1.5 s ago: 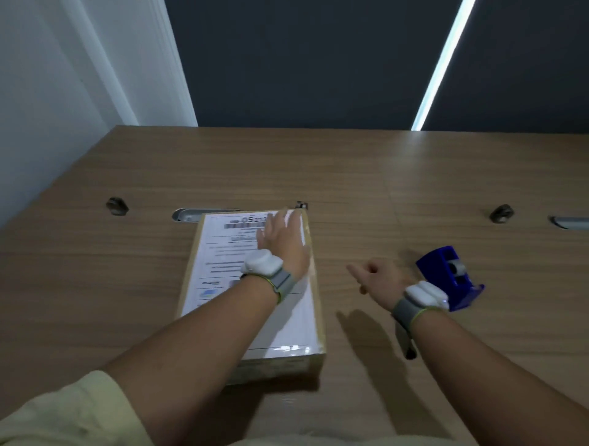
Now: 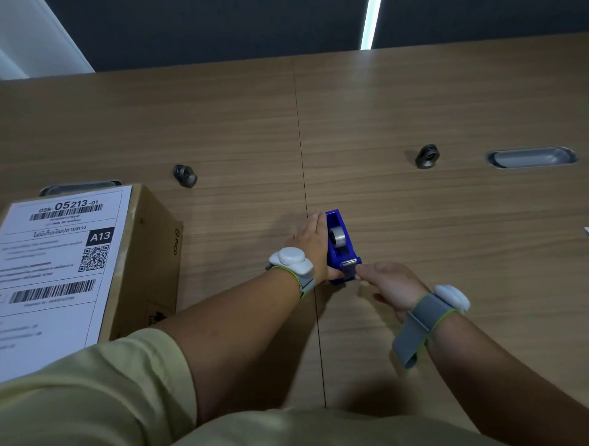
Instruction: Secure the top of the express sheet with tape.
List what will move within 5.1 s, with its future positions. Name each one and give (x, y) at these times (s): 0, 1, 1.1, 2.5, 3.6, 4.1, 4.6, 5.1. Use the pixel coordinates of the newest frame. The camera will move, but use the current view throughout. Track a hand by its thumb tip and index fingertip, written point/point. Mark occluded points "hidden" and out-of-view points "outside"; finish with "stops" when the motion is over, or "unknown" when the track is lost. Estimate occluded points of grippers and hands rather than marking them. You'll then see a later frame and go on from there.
strip of clear tape: (352, 270) (276, 306) (261, 309) (85, 180) (115, 190) (114, 188) hidden hidden
left hand: (345, 273)/(322, 209) (286, 280)/(280, 291) (266, 291)/(257, 293) (73, 176)/(78, 179) (96, 184)/(71, 172) (94, 185)/(110, 187) (110, 190)/(117, 173) (267, 237)/(252, 184)
right hand: (353, 266)/(353, 281) (280, 319)/(278, 323) (264, 321)/(263, 324) (96, 182)/(96, 175) (117, 187)/(140, 179) (121, 189)/(129, 193) (166, 186)/(157, 199) (305, 210)/(300, 219)

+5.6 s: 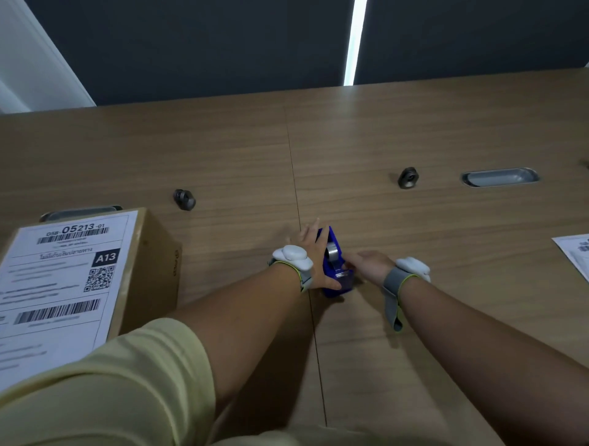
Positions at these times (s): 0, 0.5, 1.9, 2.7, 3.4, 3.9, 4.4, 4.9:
strip of clear tape: hidden hidden (255, 305) (40, 237) (49, 221) (53, 223) (52, 223) hidden
left hand: (341, 287)/(328, 225) (343, 286)/(325, 224) (252, 294)/(247, 302) (25, 234)/(28, 247) (31, 220)/(34, 241) (37, 222)/(14, 224) (34, 224)/(55, 217) (36, 256)/(30, 230)
right hand: (343, 254)/(343, 270) (344, 263)/(347, 273) (259, 318)/(258, 317) (57, 240)/(55, 235) (57, 223)/(71, 217) (57, 222)/(84, 216) (64, 222)/(59, 218) (82, 262)/(110, 224)

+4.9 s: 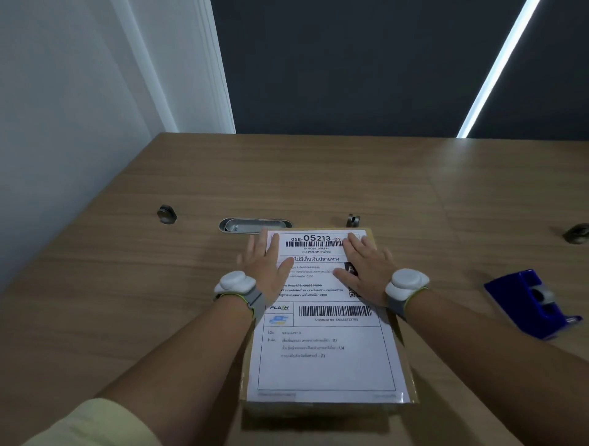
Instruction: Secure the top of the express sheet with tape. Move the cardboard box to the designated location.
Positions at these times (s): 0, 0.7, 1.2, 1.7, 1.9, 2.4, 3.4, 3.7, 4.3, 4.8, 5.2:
cardboard box with shipping label: (324, 315) (329, 342) (331, 416) outside outside hidden hidden hidden hidden hidden hidden
left hand: (289, 256)/(274, 233) (290, 313)/(263, 284) (275, 405)/(227, 382) outside outside unknown
right hand: (334, 268)/(344, 238) (358, 314)/(361, 275) (361, 368)/(367, 311) outside/(296, 379) outside unknown

